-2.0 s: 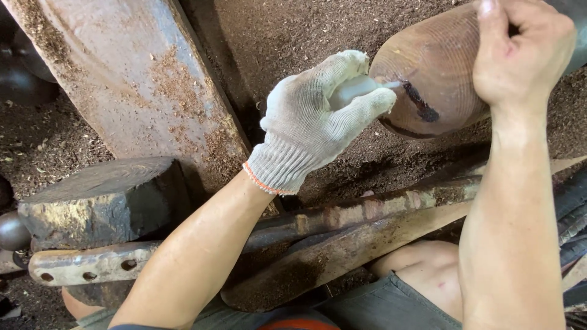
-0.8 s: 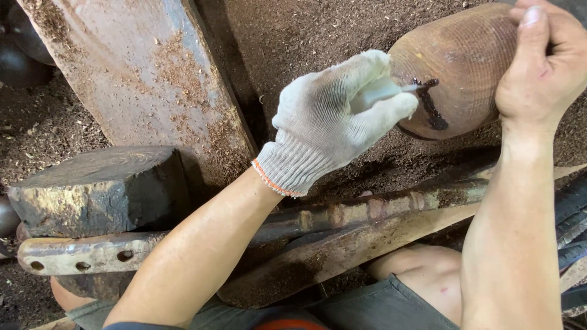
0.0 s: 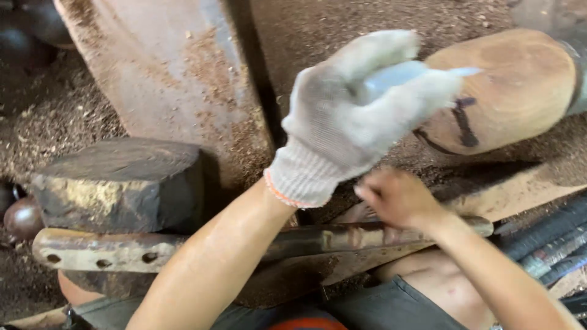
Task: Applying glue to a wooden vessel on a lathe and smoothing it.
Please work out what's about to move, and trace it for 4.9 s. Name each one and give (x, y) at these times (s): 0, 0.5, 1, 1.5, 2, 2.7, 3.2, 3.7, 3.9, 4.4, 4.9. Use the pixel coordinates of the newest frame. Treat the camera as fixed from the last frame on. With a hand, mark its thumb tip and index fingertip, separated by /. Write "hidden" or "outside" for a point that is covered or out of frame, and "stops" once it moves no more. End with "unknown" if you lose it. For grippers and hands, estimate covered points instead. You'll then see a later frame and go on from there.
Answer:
small plastic glue bottle: (399, 79) (385, 67) (383, 88) (372, 100) (377, 97) (370, 89) (401, 109) (432, 141) (430, 134) (410, 103) (404, 98)
wooden vessel: (495, 92) (495, 92) (495, 92) (495, 92) (495, 92) (495, 92) (495, 92) (485, 88) (483, 89) (485, 87) (481, 85)
left hand: (427, 96)/(422, 70) (427, 93)/(430, 68) (421, 107)/(411, 68) (403, 108)/(392, 72) (413, 107)/(414, 85) (411, 104)/(397, 64) (436, 129)/(425, 99) (461, 155)/(445, 111) (457, 149)/(442, 104) (448, 115)/(421, 77) (441, 111)/(414, 77)
right hand: (357, 189)/(363, 191) (327, 162)/(331, 152) (413, 149)/(415, 141) (418, 146)/(416, 130) (425, 126)/(423, 106) (397, 124)/(421, 75) (534, 141)/(564, 102) (548, 48)/(544, 33) (550, 50)/(545, 35) (555, 49)/(549, 31) (560, 48)/(550, 27)

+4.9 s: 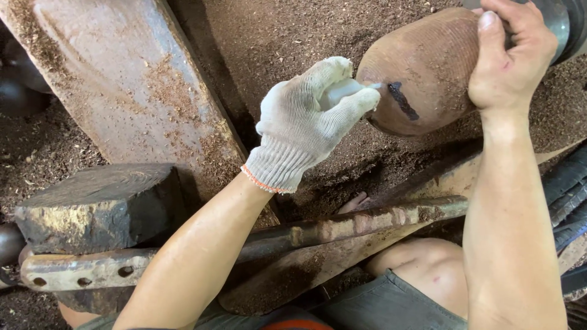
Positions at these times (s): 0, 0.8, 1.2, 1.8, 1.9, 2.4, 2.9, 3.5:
small plastic glue bottle: (343, 92) (324, 82) (301, 76) (281, 60) (286, 61) (272, 58) (282, 58) (362, 129)
wooden vessel: (427, 72) (418, 84) (418, 84) (418, 84) (418, 84) (418, 84) (418, 84) (418, 77)
left hand: (375, 100)/(351, 72) (358, 84)/(337, 61) (321, 64)/(328, 66) (287, 41)/(297, 43) (295, 47)/(299, 48) (262, 40)/(274, 37) (275, 42)/(282, 36) (390, 140)/(366, 102)
right hand: (495, 29)/(481, 11) (450, 147)/(440, 153) (313, 175)/(303, 156) (359, 188)/(353, 174) (384, 156)/(389, 149) (372, 111)/(376, 96) (356, 17)/outside outside/(434, 0)

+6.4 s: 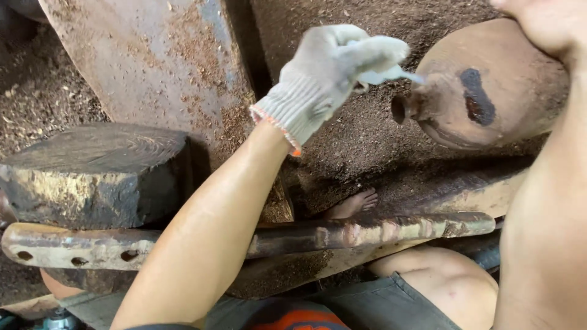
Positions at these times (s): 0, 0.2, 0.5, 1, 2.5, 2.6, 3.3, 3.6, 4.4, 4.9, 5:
small plastic glue bottle: (382, 74) (386, 84) (389, 78) (391, 78) (395, 85) (408, 102) (389, 77) (385, 77) (379, 56) (378, 47) (376, 35)
wooden vessel: (493, 84) (493, 81) (493, 81) (492, 80) (493, 91) (494, 91) (495, 89) (490, 108) stops
left hand: (400, 42)/(382, 62) (411, 61)/(388, 80) (416, 75)/(396, 82) (422, 77)/(403, 76) (432, 89)/(414, 92) (439, 103)/(419, 106) (423, 81)/(404, 82) (414, 75)/(399, 75) (399, 35)/(395, 40) (389, 15)/(383, 34) (386, 6)/(381, 26)
right hand: outside/(507, 25) outside/(496, 14) unknown

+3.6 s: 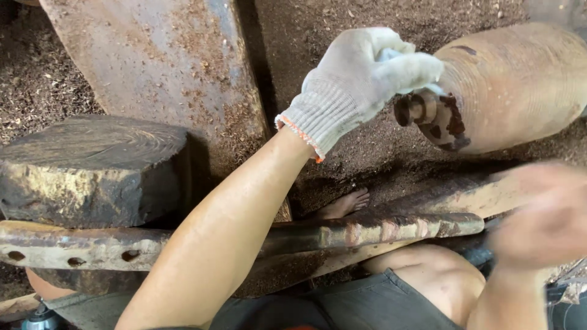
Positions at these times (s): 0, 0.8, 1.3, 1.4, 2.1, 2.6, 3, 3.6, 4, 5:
small plastic glue bottle: (404, 72) (402, 48) (404, 39) (402, 26) (408, 16) (397, 24) (436, 99) (430, 95) (430, 91) (393, 18)
wooden vessel: (503, 88) (503, 88) (503, 88) (503, 88) (503, 88) (503, 88) (526, 100) (527, 98) (523, 95) (508, 105)
left hand: (436, 71)/(416, 71) (429, 27)/(418, 33) (423, 4)/(408, 26) outside/(407, 16) outside/(398, 12) outside/(399, 3) (476, 112)/(445, 85) (463, 110)/(435, 81) (464, 108)/(437, 75) outside
right hand: (482, 178)/(473, 167) (368, 161)/(349, 142) (428, 134)/(435, 112) (431, 105)/(442, 84) (459, 140)/(445, 109) (457, 74)/(456, 37) (575, 49)/(563, 28) (574, 33)/(560, 24) (570, 35)/(561, 24) (366, 175)/(362, 156)

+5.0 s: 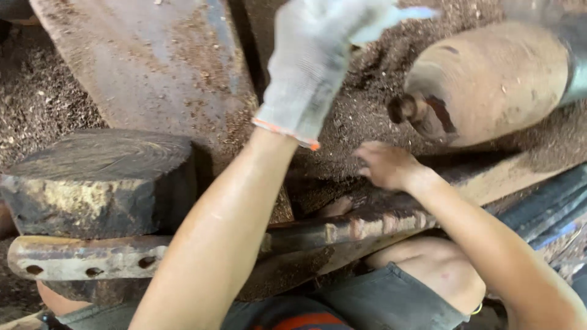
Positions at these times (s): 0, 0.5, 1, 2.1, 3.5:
small plastic glue bottle: (378, 24) (387, 41) (391, 40) (387, 31) (425, 128)
wooden vessel: (483, 84) (483, 84) (483, 84) (483, 84) (468, 88)
left hand: (377, 8)/outside (404, 19)/(393, 38) (405, 13)/(400, 27) outside/(376, 19) (456, 142)/(430, 120)
right hand: (358, 171)/(353, 154) (387, 146)/(372, 137) (418, 161)/(414, 138) (435, 139)/(427, 122) (540, 52)/(531, 38)

